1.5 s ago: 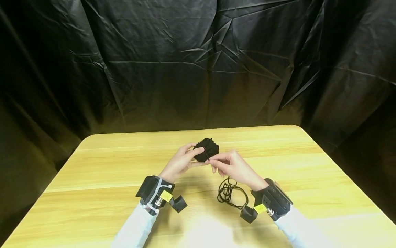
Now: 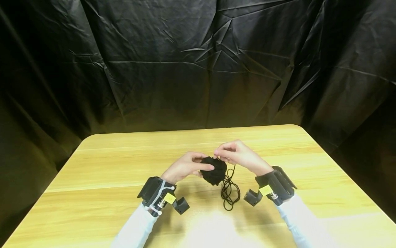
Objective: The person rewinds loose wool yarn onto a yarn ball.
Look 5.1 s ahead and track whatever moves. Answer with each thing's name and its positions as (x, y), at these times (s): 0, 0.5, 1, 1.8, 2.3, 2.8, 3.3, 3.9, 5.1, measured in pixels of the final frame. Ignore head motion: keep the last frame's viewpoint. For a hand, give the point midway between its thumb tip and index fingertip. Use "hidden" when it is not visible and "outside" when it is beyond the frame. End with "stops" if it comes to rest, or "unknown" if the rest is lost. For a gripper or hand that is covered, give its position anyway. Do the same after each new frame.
black yarn ball with loose strand: (213, 170) (221, 179) (217, 159) (208, 147) (215, 160) (215, 159) (207, 142) (203, 139) (213, 154)
left hand: (209, 165) (215, 171) (210, 154) (200, 148) (206, 156) (206, 153) (197, 141) (194, 140) (208, 151)
right hand: (211, 157) (208, 161) (212, 155) (207, 165) (212, 146) (216, 142) (215, 155) (225, 156) (213, 148)

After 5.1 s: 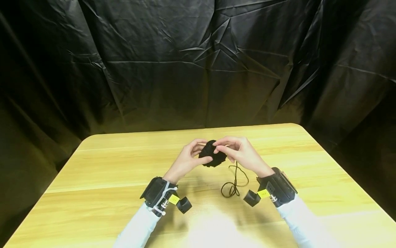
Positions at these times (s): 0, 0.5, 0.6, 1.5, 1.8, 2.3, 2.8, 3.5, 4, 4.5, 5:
black yarn ball with loose strand: (212, 154) (216, 160) (218, 162) (205, 143) (202, 141) (209, 150) (219, 168) (217, 154) (207, 145) (208, 149) (214, 160)
left hand: (207, 150) (211, 160) (212, 162) (197, 143) (194, 137) (203, 148) (213, 165) (208, 153) (201, 143) (204, 146) (211, 155)
right hand: (211, 148) (213, 145) (212, 146) (210, 165) (209, 171) (210, 162) (212, 150) (213, 161) (202, 169) (212, 154) (215, 148)

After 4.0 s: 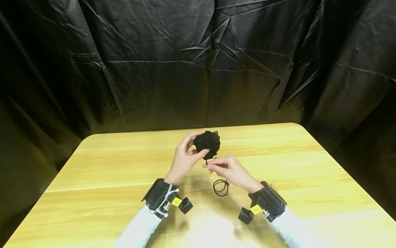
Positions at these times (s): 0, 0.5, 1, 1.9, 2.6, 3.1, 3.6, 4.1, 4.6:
black yarn ball with loose strand: (207, 145) (208, 149) (215, 160) (211, 151) (206, 148) (214, 161) (215, 156) (211, 147) (207, 145)
left hand: (202, 142) (205, 146) (211, 155) (205, 148) (203, 146) (211, 158) (208, 155) (202, 146) (200, 140)
right hand: (202, 168) (213, 154) (215, 148) (209, 160) (209, 159) (214, 145) (215, 150) (208, 161) (204, 164)

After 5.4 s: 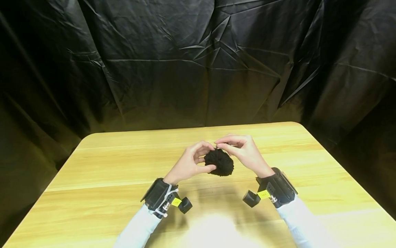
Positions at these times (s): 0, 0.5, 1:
black yarn ball with loose strand: (219, 162) (215, 153) (209, 146)
left hand: (211, 159) (207, 151) (199, 145)
right hand: (213, 145) (215, 149) (209, 152)

